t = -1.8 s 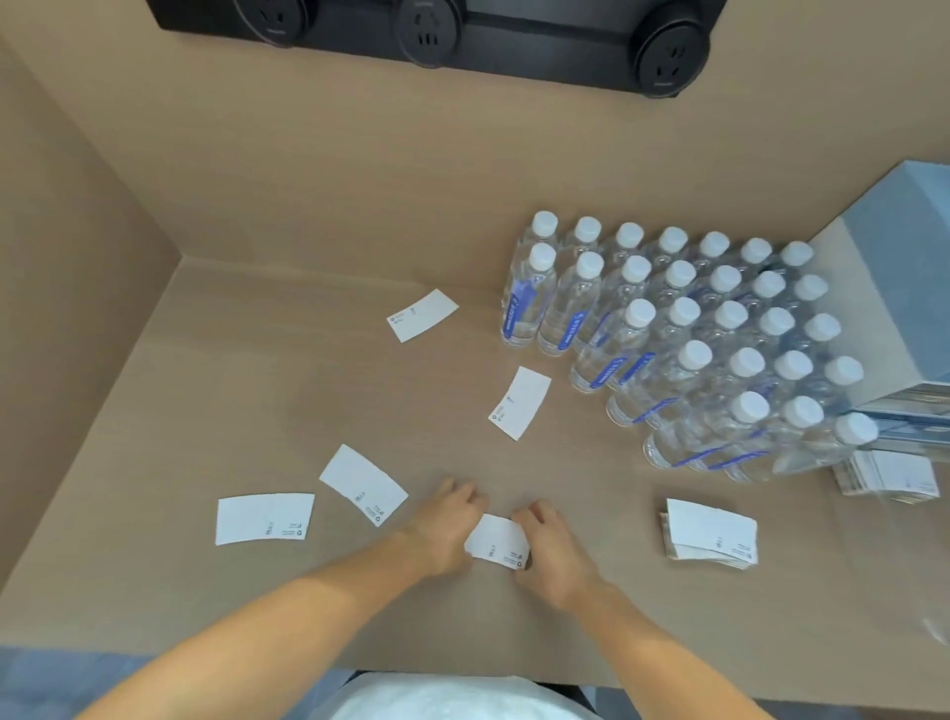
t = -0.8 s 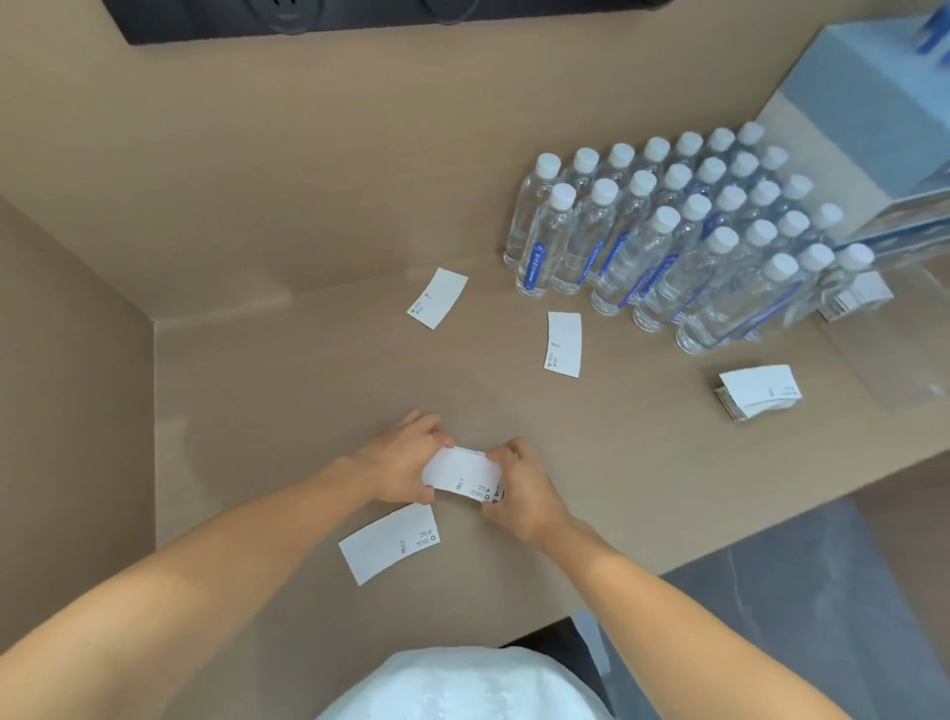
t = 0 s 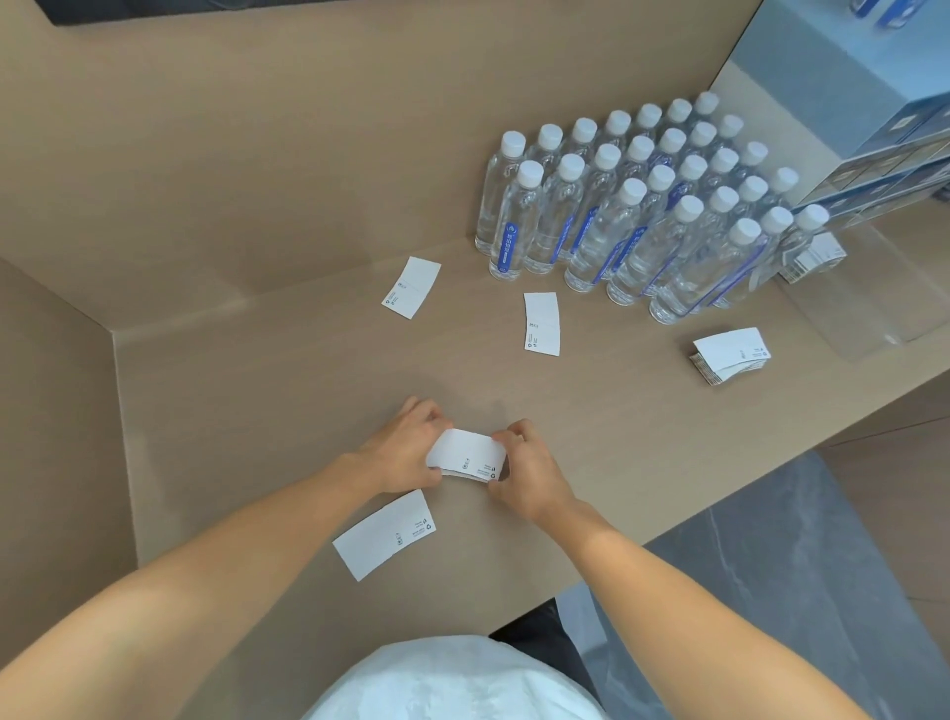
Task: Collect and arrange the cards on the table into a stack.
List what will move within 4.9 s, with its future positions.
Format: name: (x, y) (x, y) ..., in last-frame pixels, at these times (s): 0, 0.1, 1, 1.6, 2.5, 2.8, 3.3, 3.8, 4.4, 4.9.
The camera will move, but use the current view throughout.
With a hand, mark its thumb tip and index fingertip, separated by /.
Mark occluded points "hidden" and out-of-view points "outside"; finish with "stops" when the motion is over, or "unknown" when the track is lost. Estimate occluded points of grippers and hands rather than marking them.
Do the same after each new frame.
white curved card: (384, 534) (384, 534) (391, 530) (387, 531) (462, 440) (466, 440) (462, 444) (459, 457) stops
left hand: (441, 467)/(451, 429) (439, 467)/(449, 430) (360, 512)/(367, 495) (358, 571)/(356, 527) (426, 454)/(438, 415) (430, 446)/(440, 414) (425, 459)/(447, 392) (424, 466)/(425, 443) (408, 455)/(413, 455) (420, 470)/(430, 443)
right hand: (496, 477)/(492, 450) (494, 478)/(492, 452) (432, 519)/(412, 486) (435, 527)/(408, 494) (493, 473)/(495, 443) (496, 472)/(499, 448) (488, 481)/(505, 428) (491, 479)/(485, 450) (489, 465)/(493, 458) (489, 486)/(486, 454)

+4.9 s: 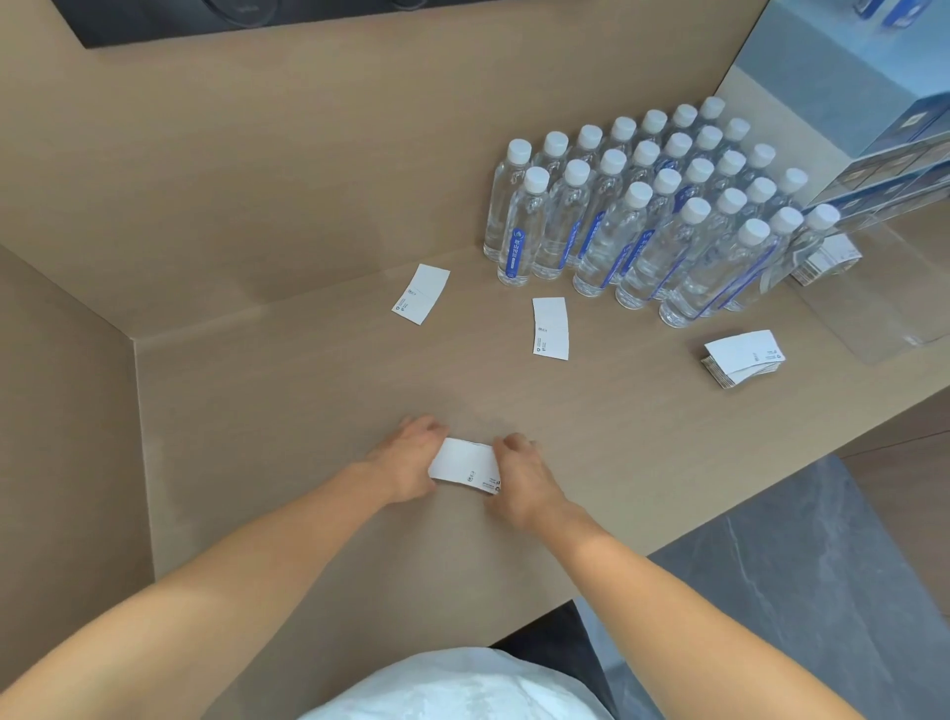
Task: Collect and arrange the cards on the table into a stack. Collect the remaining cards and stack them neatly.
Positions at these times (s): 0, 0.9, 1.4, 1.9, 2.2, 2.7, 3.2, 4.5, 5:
white curved card: (466, 465) (475, 473) (479, 472) stops
white curved card: (551, 328) (551, 328) (551, 328) (551, 328) (551, 328) (554, 330) (545, 340) (464, 433) (465, 449)
left hand: (430, 474)/(440, 447) (448, 509)/(434, 479) (476, 511)/(446, 482) (527, 380)/(530, 364) (539, 342)/(553, 325) (558, 318)/(554, 294) (545, 301)/(543, 296) (441, 453)/(422, 439) (463, 482)/(442, 455)
right hand: (499, 489)/(496, 457) (521, 477)/(501, 454) (530, 487)/(509, 435) (598, 384)/(598, 374) (584, 360)/(592, 348) (548, 344)/(573, 339) (556, 351)/(563, 348) (509, 421)/(504, 405) (502, 463)/(475, 426)

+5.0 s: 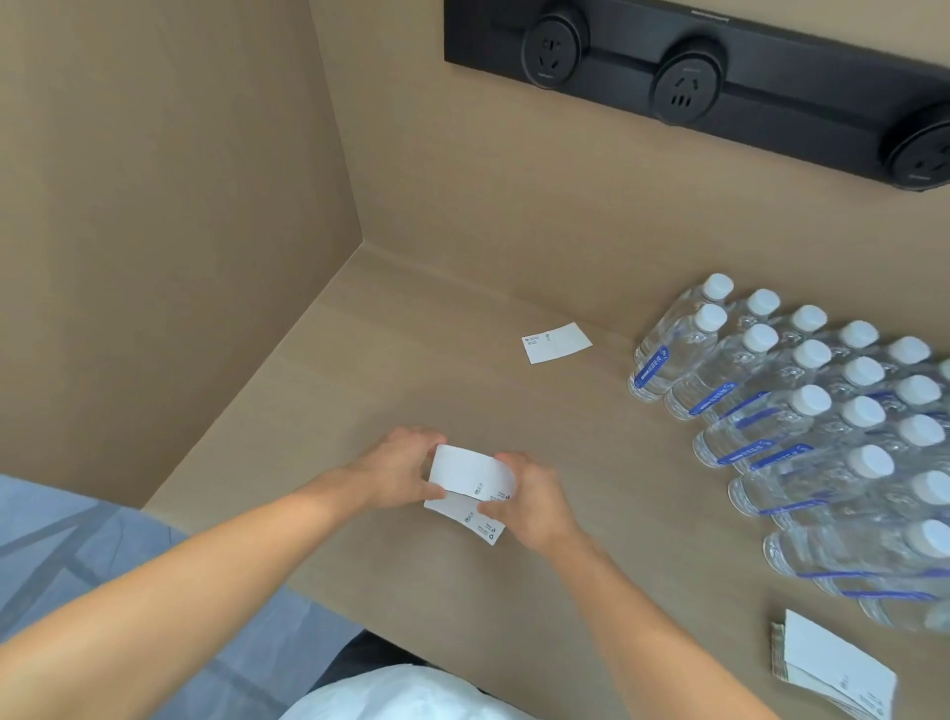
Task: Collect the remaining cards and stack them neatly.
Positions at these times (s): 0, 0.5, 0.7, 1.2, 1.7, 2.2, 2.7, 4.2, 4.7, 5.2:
white curved card: (472, 474) (464, 497) (466, 502) (469, 503) (464, 510) stops
white curved card: (557, 343) (557, 343) (557, 343) (557, 343) (557, 343) (557, 343) (555, 341) (544, 403) (522, 442) (480, 489)
left hand: (442, 489)/(448, 458) (435, 509)/(453, 461) (439, 510)/(456, 463) (442, 497)/(448, 439) (487, 393)/(487, 383) (513, 354)/(508, 340) (538, 358)/(526, 335) (517, 403)/(520, 381) (492, 447)/(500, 422) (443, 493)/(461, 471)
right hand: (482, 506)/(490, 462) (473, 523)/(483, 484) (473, 527)/(487, 486) (491, 529)/(511, 470) (547, 433)/(546, 422) (574, 364)/(576, 341) (573, 349)/(575, 336) (573, 426)/(577, 390) (555, 469)/(553, 444) (507, 527)/(515, 503)

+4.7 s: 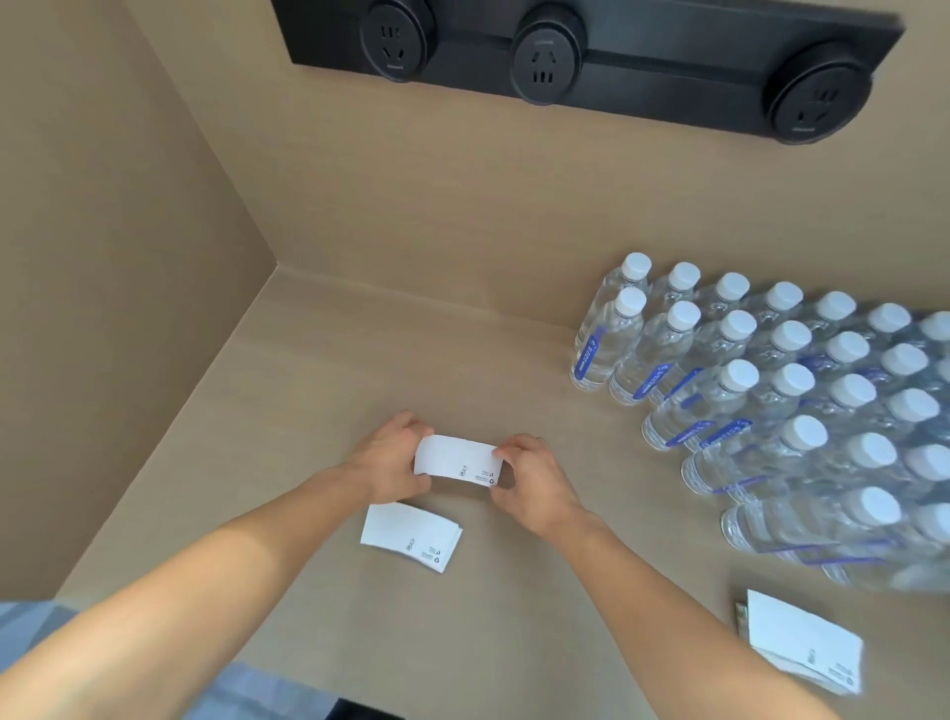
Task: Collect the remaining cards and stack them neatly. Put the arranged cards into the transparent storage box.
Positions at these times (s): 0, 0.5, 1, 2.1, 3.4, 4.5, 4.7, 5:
white curved card: (459, 460) (418, 519) (402, 531) (396, 536) (399, 541) (537, 592) (625, 620) (795, 665)
left hand: (425, 472)/(433, 442) (377, 531)/(396, 502) (368, 513)/(366, 502) (365, 548)/(380, 518) (360, 551)/(375, 513) (485, 588)/(498, 562) (566, 598)/(580, 582) (734, 664)/(741, 632)
right hand: (495, 483)/(493, 457) (451, 555)/(459, 527) (440, 563)/(448, 542) (423, 560)/(422, 526) (427, 571)/(434, 534) (563, 654)/(571, 624) (653, 682)/(663, 644) outside/(832, 668)

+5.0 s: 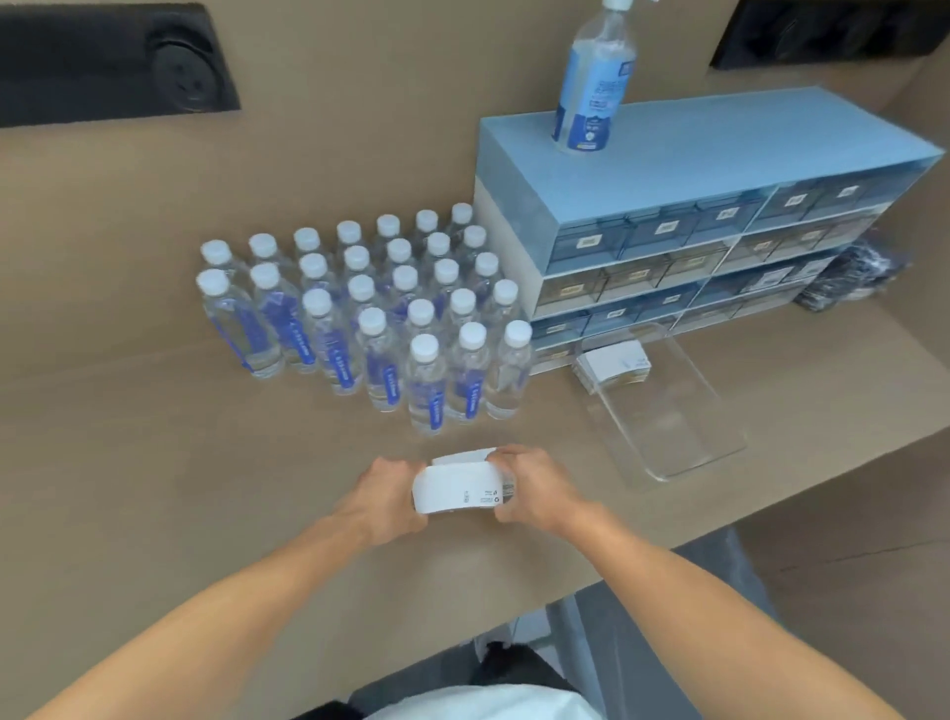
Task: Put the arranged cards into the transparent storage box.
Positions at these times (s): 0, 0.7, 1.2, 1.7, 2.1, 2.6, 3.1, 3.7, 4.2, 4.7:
white curved card: (460, 487) (484, 468) (479, 473) (485, 474) (485, 475) (489, 472) (479, 480) (480, 486) (528, 469) (654, 391)
thick stack of white cards: (465, 456) (465, 456) (482, 481) (486, 478) (486, 478) (490, 475) (480, 484) (481, 490) (529, 473) (655, 394)
left hand: (422, 515)/(426, 489) (464, 499)/(453, 472) (458, 510)/(447, 480) (455, 437)/(422, 468) (425, 423)/(450, 487) (502, 482)/(445, 440) (470, 508)/(457, 476) (481, 505)/(466, 476) (518, 496)/(511, 462) (651, 414)/(639, 379)
right hand: (498, 511)/(488, 473) (525, 481)/(517, 460) (514, 482)/(504, 455) (524, 480)/(527, 429) (503, 428)/(500, 452) (499, 475)/(510, 433) (510, 486)/(487, 458) (509, 485)/(491, 463) (556, 485)/(543, 452) (680, 403)/(667, 372)

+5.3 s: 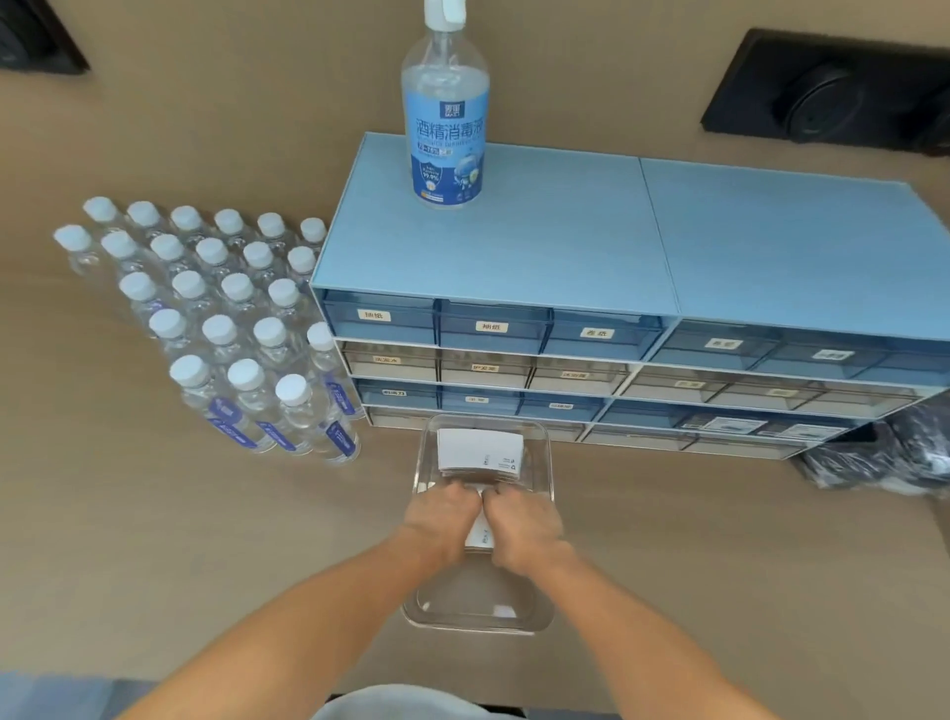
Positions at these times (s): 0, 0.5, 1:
left hand: (449, 540)/(460, 504) (451, 536)/(463, 499) (464, 461)/(464, 482)
right hand: (505, 543)/(494, 506) (504, 541)/(490, 501) (502, 476)/(503, 480)

